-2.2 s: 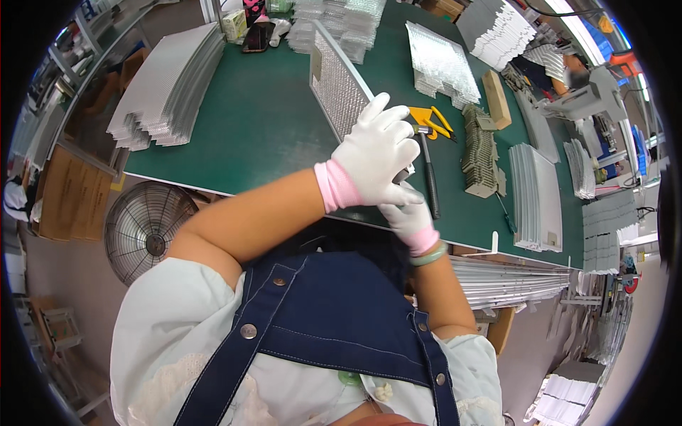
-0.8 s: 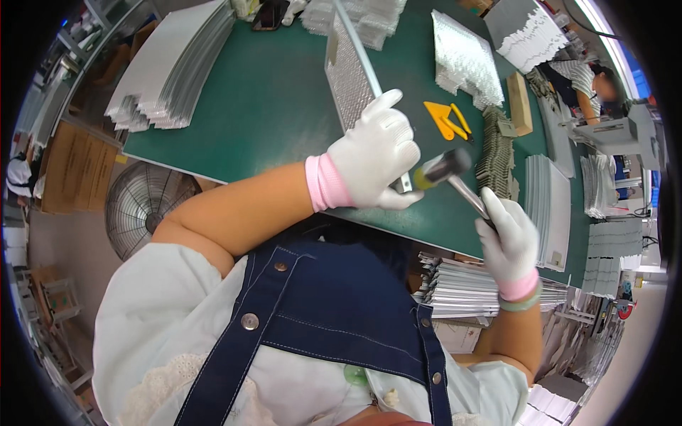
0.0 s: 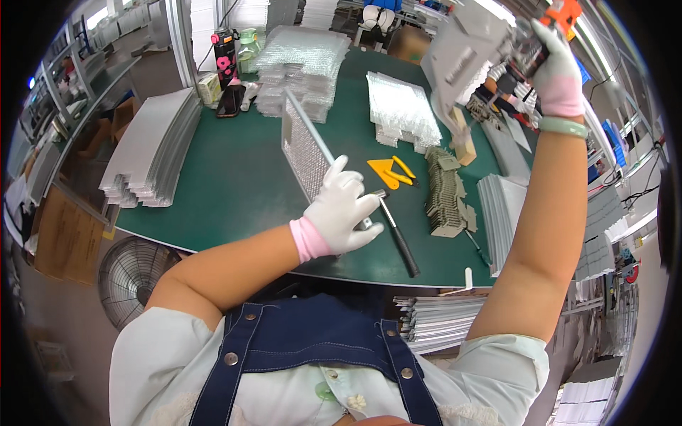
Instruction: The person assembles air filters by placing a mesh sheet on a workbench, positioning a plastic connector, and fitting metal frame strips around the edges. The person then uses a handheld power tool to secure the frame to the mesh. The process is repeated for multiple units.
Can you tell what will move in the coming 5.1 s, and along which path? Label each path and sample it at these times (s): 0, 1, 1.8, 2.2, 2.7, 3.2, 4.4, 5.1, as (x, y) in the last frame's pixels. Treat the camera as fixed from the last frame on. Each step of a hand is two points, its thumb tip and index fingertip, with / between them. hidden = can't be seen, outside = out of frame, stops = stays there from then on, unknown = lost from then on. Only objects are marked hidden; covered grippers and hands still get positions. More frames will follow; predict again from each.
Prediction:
metal-framed mesh filter: (308, 152) (311, 157) (314, 159) (291, 185) (282, 229) (380, 308) (394, 282) (394, 282)
orange power screwdriver with gray screw feeder: (496, 51) (414, 138) (425, 135) (470, 138) (487, 169) (465, 205) (517, 180) (501, 185)
left hand: (375, 230)/(373, 206) (391, 226)/(388, 206) (393, 229)/(389, 202) (350, 254)/(351, 234) (260, 165)/(252, 155) (337, 304)/(337, 294) (379, 270)/(366, 257) (387, 262)/(375, 251)
right hand: (535, 33)/(536, 25) (493, 74)/(467, 50) (479, 106)/(463, 87) (532, 101)/(521, 86) (536, 131)/(532, 126) (512, 171)/(515, 170) (574, 150)/(566, 145) (580, 142)/(573, 117)

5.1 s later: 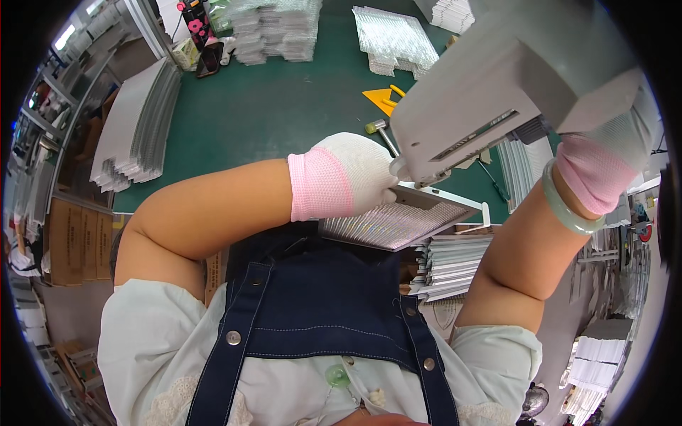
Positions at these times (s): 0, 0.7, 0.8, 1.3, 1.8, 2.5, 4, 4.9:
metal-framed mesh filter: (400, 218) (394, 227) (388, 226) (342, 211) (403, 90) (531, 147) (531, 177) (531, 177)
orange power screwdriver with gray screw feeder: (517, 85) (478, 77) (474, 68) (486, 20) (552, 16) outside (434, 172) (451, 249)
left hand: (389, 194)/(375, 184) (388, 200)/(398, 183) (393, 200)/(409, 182) (267, 216)/(279, 197) (376, 240)/(405, 200) (602, 77)/(601, 37) (401, 251)/(437, 196) (418, 294)/(455, 261)

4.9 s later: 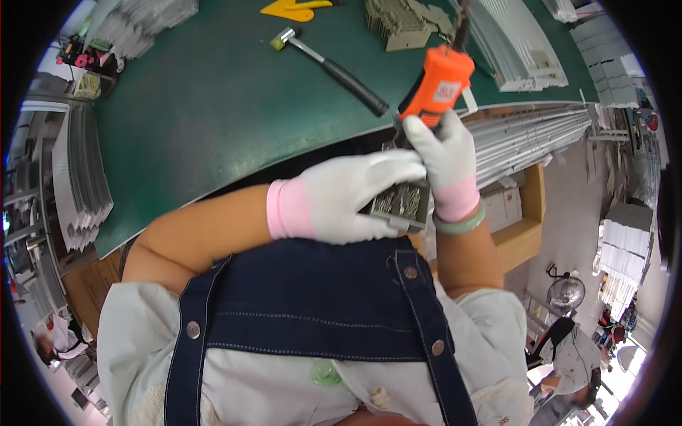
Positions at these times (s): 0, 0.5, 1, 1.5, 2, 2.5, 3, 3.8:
orange power screwdriver with gray screw feeder: (418, 154) (411, 146) (408, 134) (408, 133) (394, 141) (425, 118) hidden hidden
unframed gray mesh sheet: (64, 179) (64, 179) (64, 179) (64, 179) (64, 179) (64, 179) (64, 179) (22, 191)
left hand: (386, 229)/(425, 173) (381, 223)/(416, 169) (386, 207)/(413, 157) (386, 211)/(414, 152) (373, 226)/(400, 169) (338, 225)/(344, 105) (79, 218)/(71, 217) (38, 243)/(37, 239)
right hand: (405, 120)/(415, 116) (399, 112)/(407, 108) (394, 105)/(403, 99) (400, 101)/(404, 96) (390, 103)/(398, 100) (427, 50)/(424, 40) unknown

